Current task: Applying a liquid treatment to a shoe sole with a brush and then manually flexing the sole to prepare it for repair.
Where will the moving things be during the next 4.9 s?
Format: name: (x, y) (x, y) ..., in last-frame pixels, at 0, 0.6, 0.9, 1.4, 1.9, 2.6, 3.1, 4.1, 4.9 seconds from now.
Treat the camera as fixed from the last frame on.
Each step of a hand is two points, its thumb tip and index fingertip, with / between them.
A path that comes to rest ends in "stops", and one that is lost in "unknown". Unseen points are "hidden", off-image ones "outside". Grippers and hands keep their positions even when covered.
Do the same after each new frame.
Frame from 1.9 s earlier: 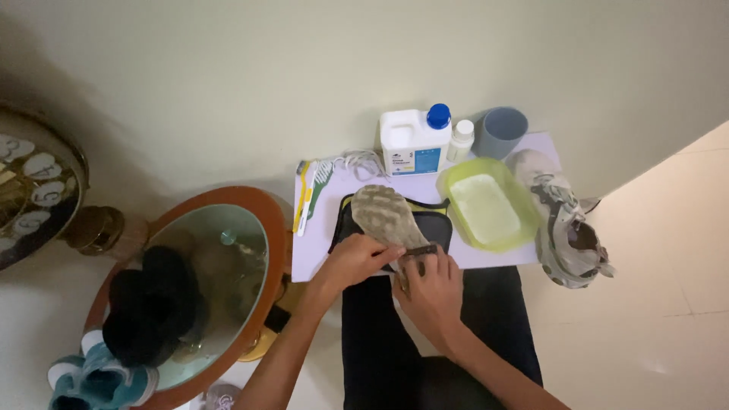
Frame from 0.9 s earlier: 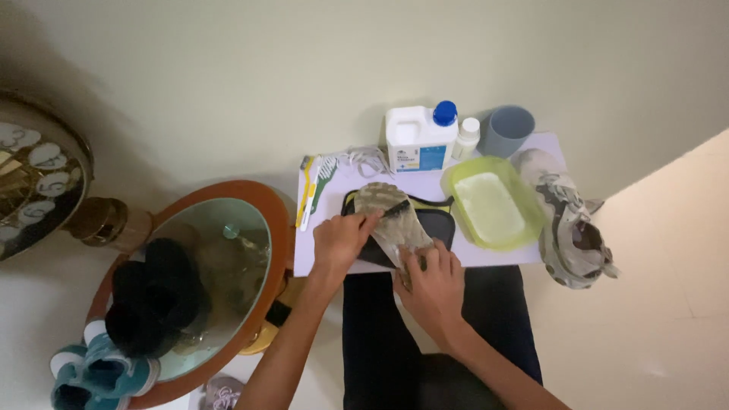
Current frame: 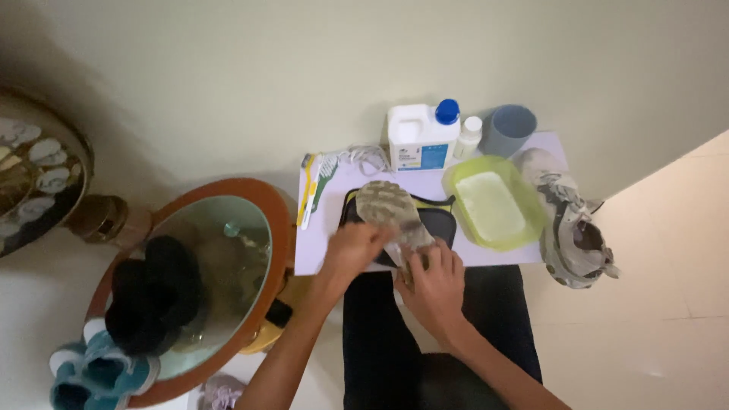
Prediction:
dirty sneaker with olive and beige tread: (398, 223) (397, 223) (396, 223) (399, 231) (404, 223) (382, 210) (383, 211) (391, 203) (393, 203)
black toothbrush: (395, 230) (405, 245) (407, 245) (383, 228) (395, 225) (384, 221) (366, 209) (376, 203) (399, 226)
left hand: (392, 234)/(376, 258) (393, 246)/(372, 261) (400, 243)/(380, 264) (371, 230)/(367, 240) (385, 226)/(378, 229) (381, 225)/(363, 233) (355, 210)/(343, 233) (369, 204)/(354, 222) (383, 227)/(374, 237)
right hand: (401, 267)/(411, 261) (401, 268)/(414, 263) (402, 270)/(411, 260) (401, 289)/(430, 244) (408, 275)/(449, 227) (389, 260)/(418, 213) (391, 263)/(424, 217) (394, 259)/(433, 218) (395, 256)/(434, 218)

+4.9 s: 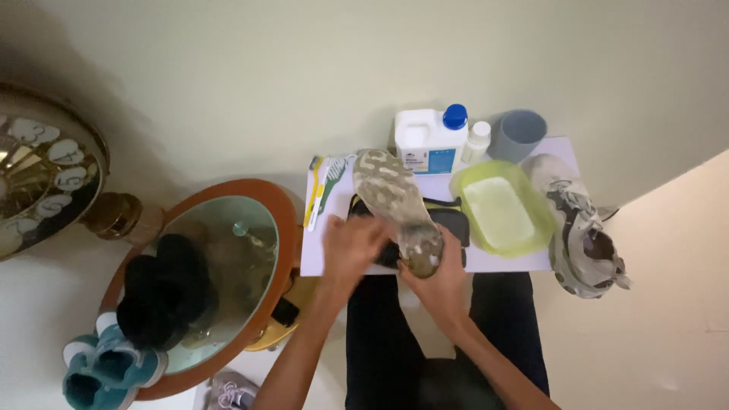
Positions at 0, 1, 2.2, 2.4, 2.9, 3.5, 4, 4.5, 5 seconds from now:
black toothbrush: (403, 231) (419, 239) (489, 211) (488, 202) (486, 211) (479, 199) (478, 194) (477, 197) (391, 215)
left hand: (387, 232)/(378, 242) (415, 247)/(390, 257) (474, 215)/(476, 197) (467, 211)/(476, 202) (457, 208)/(467, 212) (457, 199)/(464, 202) (460, 186)/(456, 194) (461, 192)/(458, 197) (381, 221)/(378, 221)
right hand: (399, 261)/(439, 224) (392, 263)/(454, 216) (404, 261)/(444, 231) (405, 262)/(455, 230) (409, 258)/(465, 222) (407, 262)/(458, 226) (411, 253)/(458, 226) (410, 252)/(457, 225) (407, 255)/(448, 217)

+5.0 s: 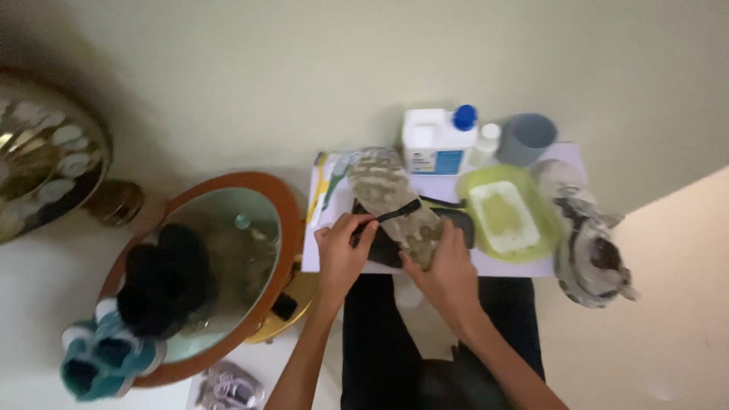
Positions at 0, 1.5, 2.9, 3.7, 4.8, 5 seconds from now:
dirty sneaker with olive and beige tread: (395, 210) (382, 219) (382, 224) (383, 221) stops
black toothbrush: (387, 216) (393, 242) (398, 240) (395, 232) (395, 219) (393, 216)
left hand: (378, 223)/(374, 222) (388, 238)/(378, 233) (394, 228)/(390, 226) (384, 223)/(385, 215) (383, 207)/(380, 205) (374, 213)/(378, 203)
right hand: (402, 257)/(444, 219) (395, 270)/(423, 227) (398, 271)/(421, 228) (396, 272)/(424, 229) (397, 266)/(430, 220) (398, 267)/(429, 221)

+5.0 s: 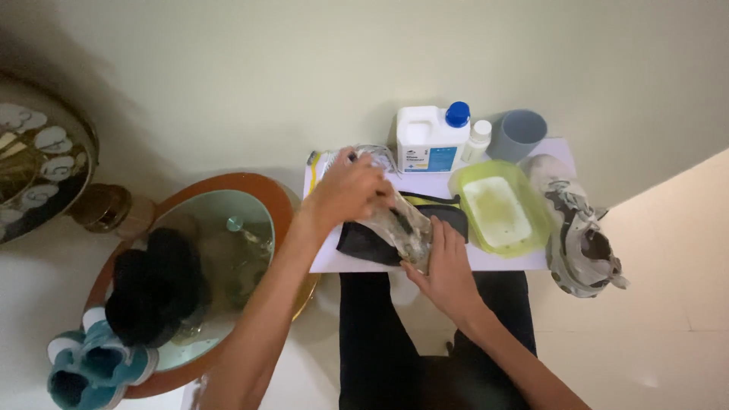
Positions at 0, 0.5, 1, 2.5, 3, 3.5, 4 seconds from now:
black toothbrush: (396, 213) (395, 214) (391, 213) (394, 240) (391, 247) (393, 247) (379, 225)
left hand: (376, 210)/(381, 200) (387, 206)/(382, 200) (383, 206)/(376, 206) (391, 248)/(372, 261) (386, 251)/(370, 269) (387, 253)/(375, 273) (377, 233)/(360, 244)

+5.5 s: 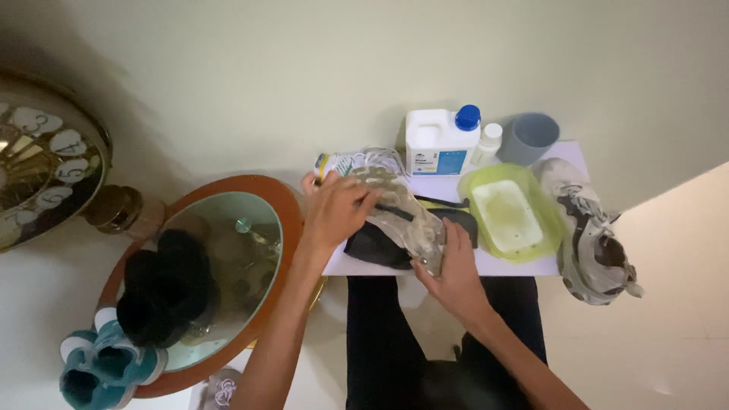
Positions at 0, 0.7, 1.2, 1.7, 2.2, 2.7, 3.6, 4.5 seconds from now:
black toothbrush: (384, 207) (401, 208) (415, 245) (399, 210) (399, 215) (410, 243) (409, 242) (373, 224)
left hand: (387, 190)/(366, 208) (403, 188)/(387, 187) (428, 226)/(404, 227) (402, 195)/(388, 187) (399, 196)/(387, 193) (421, 223)/(402, 227) (418, 224)/(400, 225) (350, 214)/(354, 239)

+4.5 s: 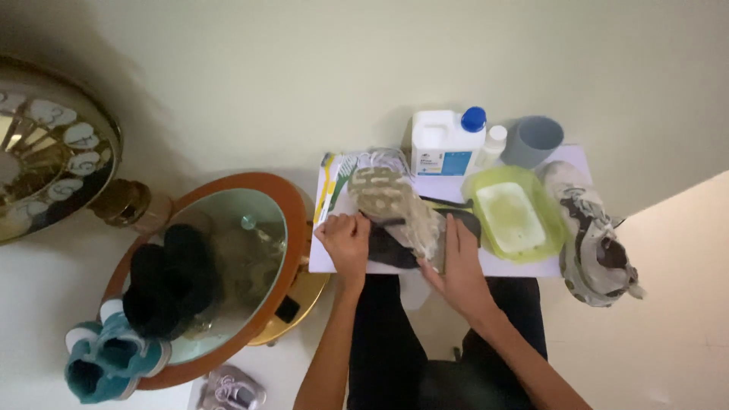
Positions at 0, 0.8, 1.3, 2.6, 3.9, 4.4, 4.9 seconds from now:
black toothbrush: (378, 223) (394, 234) (411, 253) (395, 238) (426, 252) (431, 237) (415, 220)
left hand: (356, 213)/(359, 238) (380, 230)/(376, 253) (395, 238)/(388, 264) (387, 240)/(391, 252) (425, 254)/(409, 260) (427, 243)/(406, 253) (411, 217)/(396, 244)

